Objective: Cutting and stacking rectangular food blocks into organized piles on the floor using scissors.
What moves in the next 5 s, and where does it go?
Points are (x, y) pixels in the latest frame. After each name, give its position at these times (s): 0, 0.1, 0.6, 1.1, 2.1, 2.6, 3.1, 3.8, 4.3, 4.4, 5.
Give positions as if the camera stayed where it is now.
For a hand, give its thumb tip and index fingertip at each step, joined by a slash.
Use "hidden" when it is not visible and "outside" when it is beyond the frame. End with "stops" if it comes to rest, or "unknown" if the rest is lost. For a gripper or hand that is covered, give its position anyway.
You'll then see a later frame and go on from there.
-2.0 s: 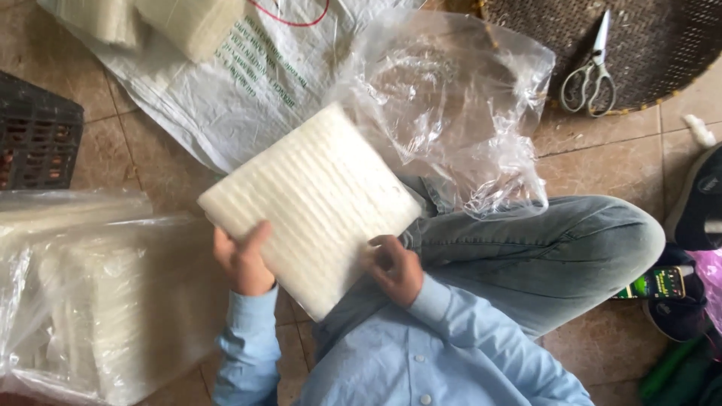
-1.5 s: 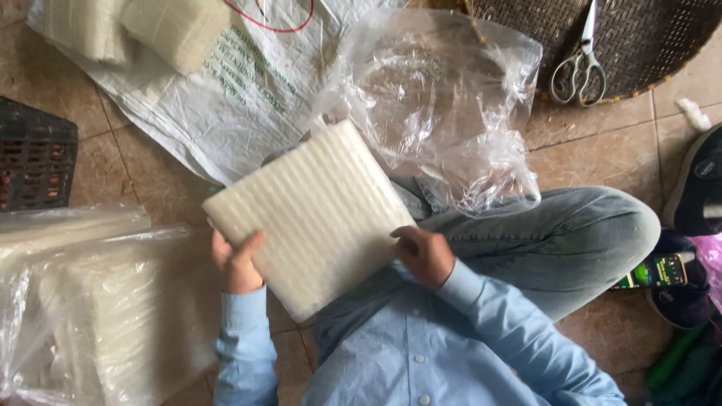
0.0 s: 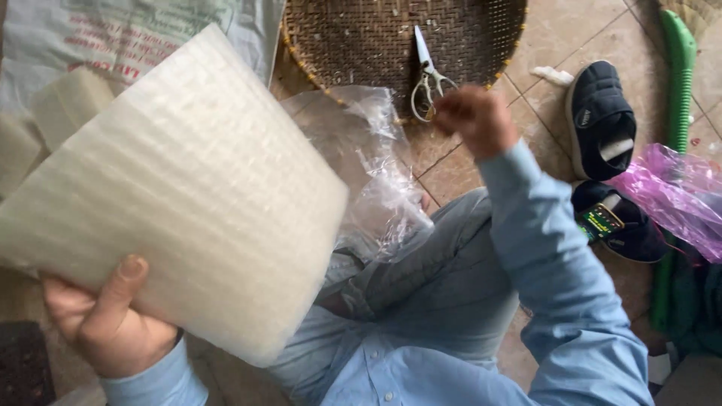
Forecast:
large square stack of rice paper: (192, 197) (224, 170) (305, 164) (294, 168) (302, 162) (301, 161) (304, 166) (306, 163) (310, 170) (309, 170) (300, 169)
yellow rubber band: hidden (465, 63) (468, 36) (457, 54) stops
left hand: (135, 269)/(75, 227) (169, 224)/(116, 179) (254, 174)/(240, 160) (256, 177)/(228, 173) (280, 199)/(259, 192) (279, 197)/(262, 192) (270, 200)/(260, 201) (273, 199)/(242, 187) (288, 193)/(264, 192) (288, 193)/(263, 190) (284, 200)/(254, 189)
right hand: (437, 116)/(433, 110) (469, 61)/(466, 52) (459, 51)/(460, 43) (361, 178)/(366, 143) (404, 192)/(407, 190) (410, 208)/(416, 201) (359, 183)/(371, 168) (359, 184)/(372, 169) (359, 185)/(372, 171) (361, 184)/(373, 169) (358, 183)/(366, 159)

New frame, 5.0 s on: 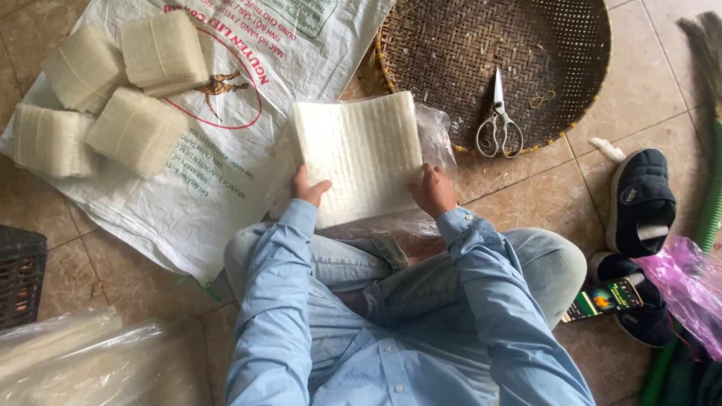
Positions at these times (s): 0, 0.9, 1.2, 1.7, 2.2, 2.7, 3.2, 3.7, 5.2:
metal scissors: (499, 113) (499, 113) (495, 112) (501, 171) (397, 242) (389, 238) (388, 240) (384, 236) (378, 208)
right hand: (409, 189)/(424, 169) (502, 132)/(520, 133) (486, 143)/(502, 139) (473, 197)/(479, 190) (397, 242)/(392, 270) (386, 241)/(385, 268) (382, 247)/(385, 271) (379, 244)/(382, 274) (380, 201)/(371, 244)

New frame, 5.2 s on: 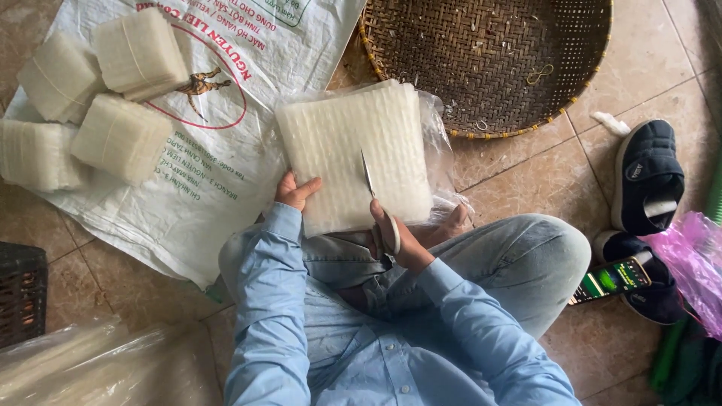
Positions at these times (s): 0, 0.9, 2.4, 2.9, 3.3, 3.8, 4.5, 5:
large square stack of rice paper: (353, 158) (354, 161) (348, 160) (346, 162) (349, 161) (348, 160) (328, 208) (328, 208)
metal scissors: (376, 203) (374, 202) (365, 167) (363, 151) (363, 151) (361, 135) (381, 135) (409, 161)
left hand: (323, 179)/(312, 169) (321, 177)/(311, 169) (321, 177)/(310, 168) (322, 179)/(311, 170) (323, 176)/(313, 169) (323, 178)/(314, 170) (326, 182)/(317, 167) (338, 194)/(302, 203)
right hand: (377, 196)/(371, 240) (372, 200)/(374, 239) (359, 170)/(362, 200) (363, 139)/(350, 171) (357, 149)/(366, 182) (354, 131)/(350, 154) (350, 170)/(367, 175) (366, 181)/(375, 177)

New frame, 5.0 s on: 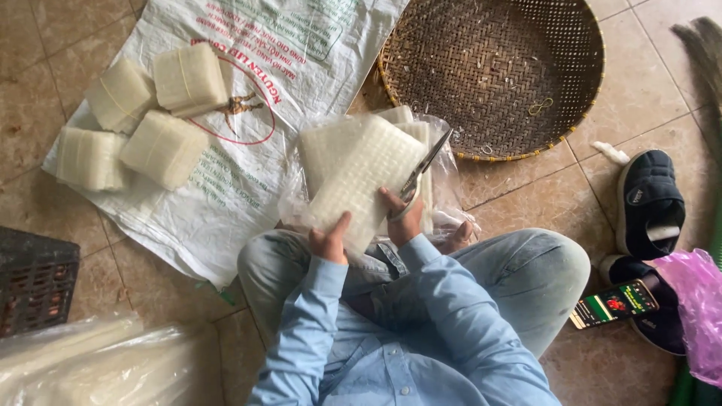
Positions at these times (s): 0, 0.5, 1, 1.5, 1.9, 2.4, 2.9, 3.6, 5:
small cut stack of rice paper: (363, 184) (341, 186) (343, 187) (337, 161) (324, 170) (301, 142) (355, 170) (359, 174) (363, 180)
metal scissors: (420, 171) (440, 149) (434, 158) (404, 231) (405, 225) (397, 231) (402, 234) (377, 211) (378, 210)
left hand: (354, 202)/(320, 213) (312, 209)/(301, 199) (319, 202)/(305, 192) (310, 181)/(298, 175) (304, 181)/(285, 175) (277, 157)/(264, 142) (335, 182)/(317, 178) (334, 187)/(321, 182) (337, 195)/(328, 187)
right hand: (380, 188)/(388, 185) (405, 173)/(417, 167) (409, 172)/(418, 166) (412, 233)/(403, 258) (406, 231)/(400, 255) (403, 241)/(394, 259) (410, 235)/(396, 263) (379, 215)/(375, 246) (374, 219)/(377, 238)

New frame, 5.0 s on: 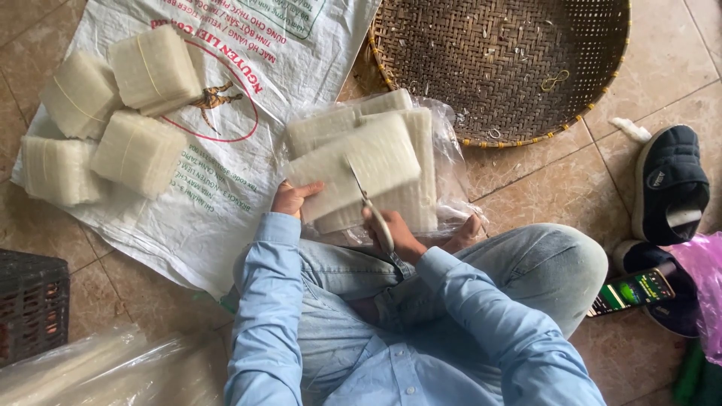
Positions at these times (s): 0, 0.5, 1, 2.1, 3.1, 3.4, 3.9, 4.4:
small cut stack of rice paper: (352, 167) (358, 168) (352, 170) (318, 172) (369, 167) (372, 172) (333, 177) (342, 174)
metal scissors: (368, 205) (369, 196) (377, 184) (393, 183) (511, 122) stops
left hand: (326, 186)/(315, 177) (331, 187)/(320, 175) (317, 191)/(317, 183) (312, 172)/(303, 161) (375, 185)/(343, 179) (373, 186)/(339, 179) (331, 178)/(312, 179) (337, 173)/(308, 169)
right hand: (364, 213)/(369, 232) (360, 198)/(368, 222) (370, 176)/(367, 207) (396, 175)/(391, 180) (387, 191)/(405, 166) (385, 196)/(405, 165) (371, 176)/(391, 158) (359, 187)/(379, 165)

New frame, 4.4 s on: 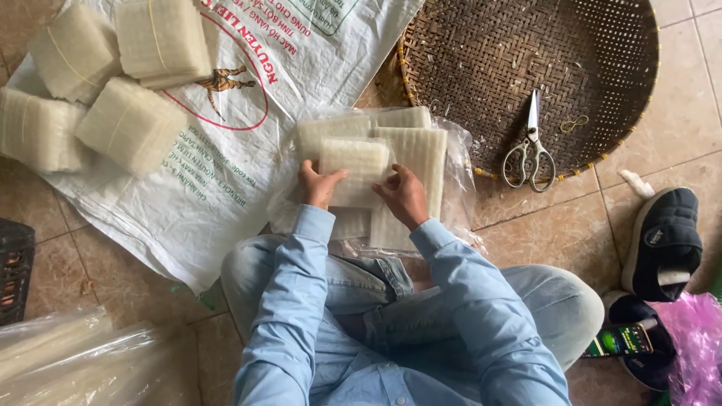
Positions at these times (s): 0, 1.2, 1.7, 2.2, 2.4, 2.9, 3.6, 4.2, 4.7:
small cut stack of rice paper: (354, 171) (372, 172) (276, 176) (191, 202) (190, 191) (188, 203) stops
rectangular half stack of rice paper: (408, 180) (408, 180) (408, 180) (408, 180) (408, 180) (403, 177) (417, 176) (402, 179) (382, 175)
left hand: (349, 170)/(318, 161) (382, 190)/(364, 166) (284, 202)/(275, 177) (195, 208)/(201, 214) (187, 204)/(166, 213) (376, 196)/(361, 178) (376, 191)/(368, 176) (356, 190)/(351, 159) (368, 197)/(358, 180)
right hand: (371, 188)/(393, 168) (393, 187)/(406, 175) (403, 215)/(413, 193) unknown

